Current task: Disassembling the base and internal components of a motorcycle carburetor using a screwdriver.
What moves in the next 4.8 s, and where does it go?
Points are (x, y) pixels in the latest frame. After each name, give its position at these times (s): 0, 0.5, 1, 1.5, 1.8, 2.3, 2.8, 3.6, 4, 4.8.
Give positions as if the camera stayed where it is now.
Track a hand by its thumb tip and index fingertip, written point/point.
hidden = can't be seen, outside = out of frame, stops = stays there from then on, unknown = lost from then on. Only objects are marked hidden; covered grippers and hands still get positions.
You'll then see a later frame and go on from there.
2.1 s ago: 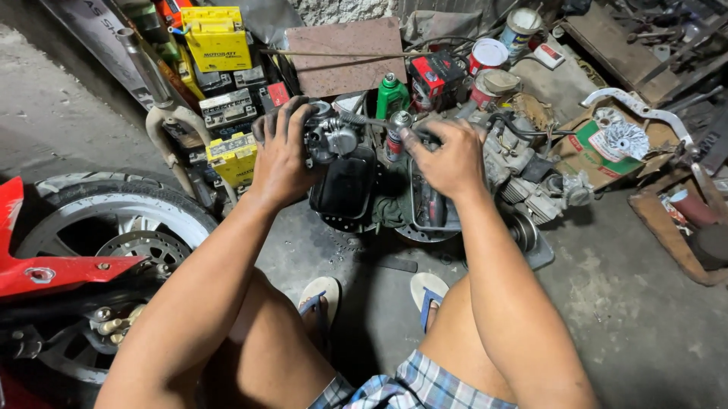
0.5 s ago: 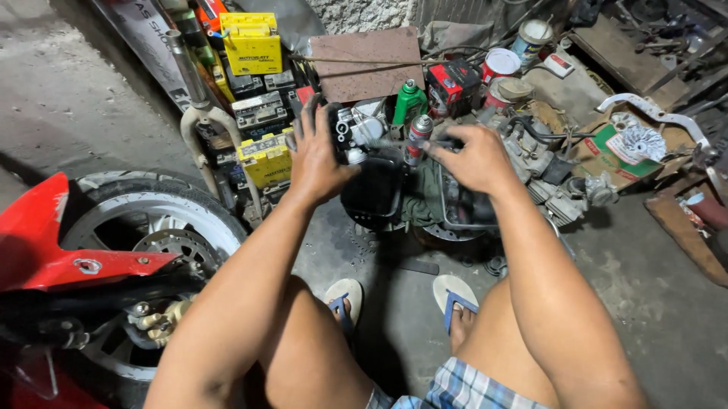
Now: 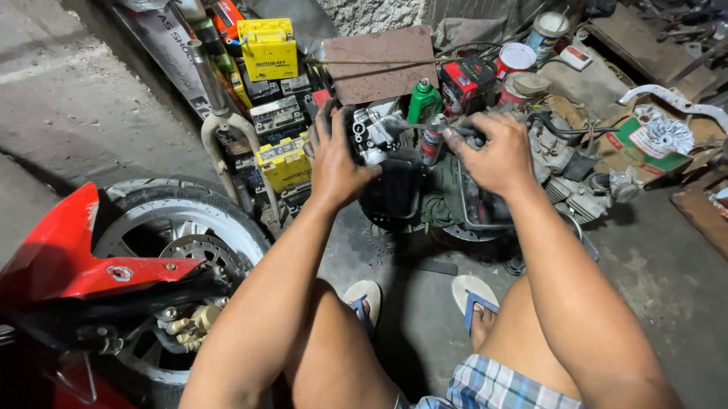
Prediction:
small green-handled cleaning brush: (430, 127) (435, 129) (448, 113) (441, 114) (432, 116) (439, 117) (446, 120) (452, 115) (455, 119) (455, 111)
left hand: (377, 172)/(348, 113) (381, 162)/(348, 109) (386, 162)/(350, 111) (391, 162)/(352, 114) (393, 165)/(351, 112) (390, 159)/(349, 109) (395, 162)/(359, 106) (384, 162)/(352, 122) (376, 159)/(345, 123) (381, 162)/(361, 123)
right hand: (446, 134)/(462, 130) (450, 136)/(462, 132) (460, 127)/(469, 125) (455, 128)/(462, 127) (448, 132)/(456, 132) (456, 130)/(465, 131) (464, 143)/(469, 138) (466, 135)/(470, 136) (467, 140)/(472, 140) (470, 126)/(474, 131)

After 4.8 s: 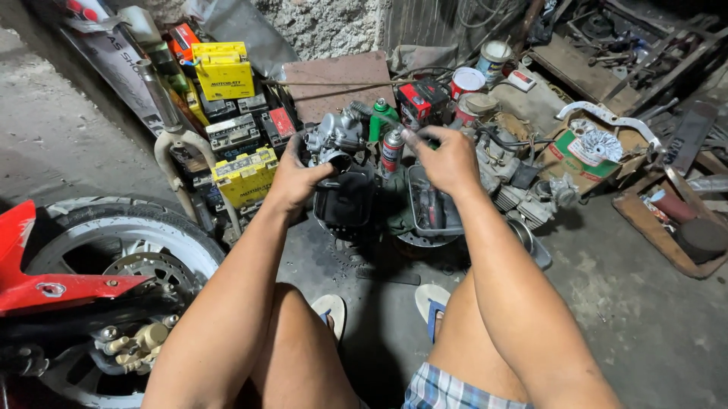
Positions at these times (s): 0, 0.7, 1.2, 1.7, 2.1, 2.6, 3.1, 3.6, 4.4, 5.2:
silver metal carburetor: (333, 140) (332, 134) (329, 134) (332, 134) (329, 136) (326, 131) (329, 130) (331, 130) (339, 126) (330, 115)
small green-handled cleaning brush: (395, 123) (391, 126) (393, 122) (396, 125) (389, 127) (381, 129) (387, 119) (386, 134) (399, 111) (387, 117)
left hand: (331, 173)/(312, 137) (339, 173)/(326, 145) (335, 171)/(320, 146) (334, 169)/(320, 144) (331, 168)/(316, 144) (333, 162)/(317, 141) (334, 162)/(318, 142) (338, 160)/(324, 141) (342, 154)/(327, 133) (346, 135)/(318, 129)

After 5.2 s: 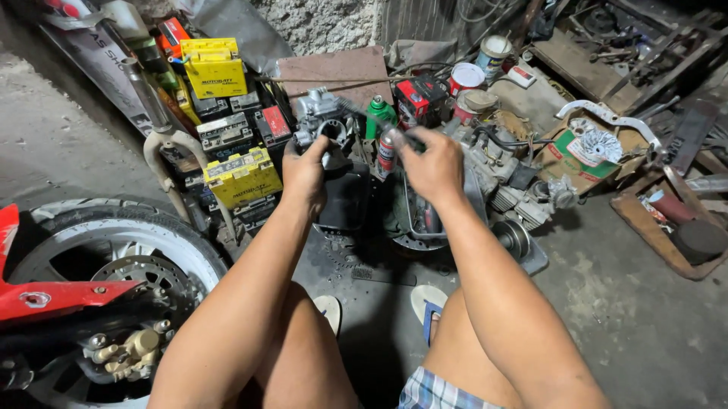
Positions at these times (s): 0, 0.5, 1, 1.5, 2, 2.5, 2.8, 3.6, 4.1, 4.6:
left hand: (340, 143)/(312, 134) (338, 138)/(311, 136) (333, 138)/(311, 137) (336, 139)/(313, 140) (344, 147)/(320, 143) (343, 148)/(319, 143) (342, 147)/(317, 143) (347, 150)/(318, 144) (355, 146)/(326, 139) (352, 147)/(317, 139)
right hand: (394, 143)/(399, 144) (384, 143)/(391, 145) (400, 141)/(407, 141) (388, 147)/(395, 146) (398, 139)/(404, 142) (409, 138)/(412, 138) (409, 137)/(413, 139) (407, 135)/(412, 140) (401, 141)/(406, 147) (401, 138)/(404, 141)

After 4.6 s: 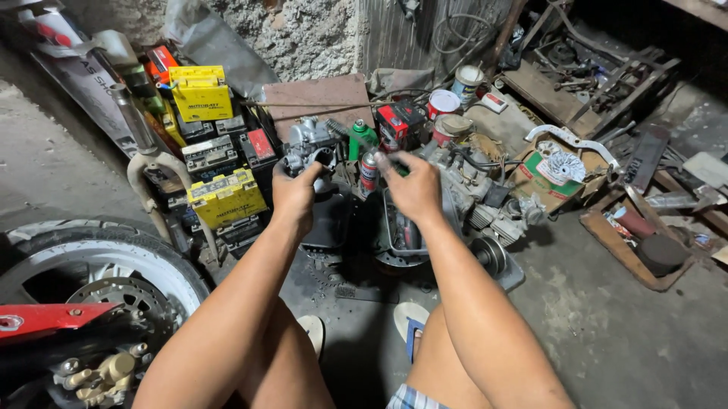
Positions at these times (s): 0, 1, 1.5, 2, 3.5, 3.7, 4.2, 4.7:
silver metal carburetor: (311, 147) (311, 156) (317, 159) (328, 160) (327, 163) (328, 163) (326, 165) (325, 157)
small green-handled cleaning brush: (367, 145) (361, 155) (378, 146) (382, 154) (387, 134) (376, 151) stops
left hand: (331, 167)/(299, 160) (332, 175)/(290, 162) (340, 182)/(292, 163) (348, 182)/(302, 161) (346, 192)/(301, 155) (348, 192)/(299, 154) (343, 194)/(297, 160) (335, 180)/(303, 167)
right hand: (378, 159)/(381, 161) (372, 166)/(375, 168) (392, 161)/(395, 167) (389, 165)/(394, 168) (404, 151)/(413, 151) (389, 164)/(401, 159) (388, 165)/(398, 163) (386, 159)/(393, 161)

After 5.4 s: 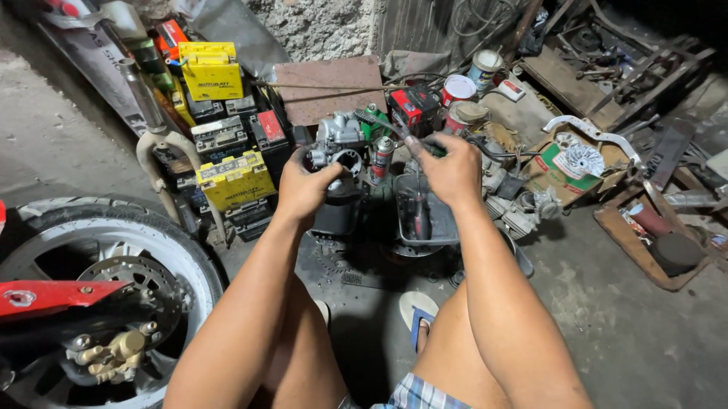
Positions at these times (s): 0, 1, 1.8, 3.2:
silver metal carburetor: (339, 144) (341, 150) (322, 139) (326, 141)
small green-handled cleaning brush: (396, 130) (398, 139) (376, 186) (351, 218)
right hand: (414, 144)/(421, 145) (410, 150)/(418, 149) (392, 195)/(396, 187) (502, 315)/(533, 268)

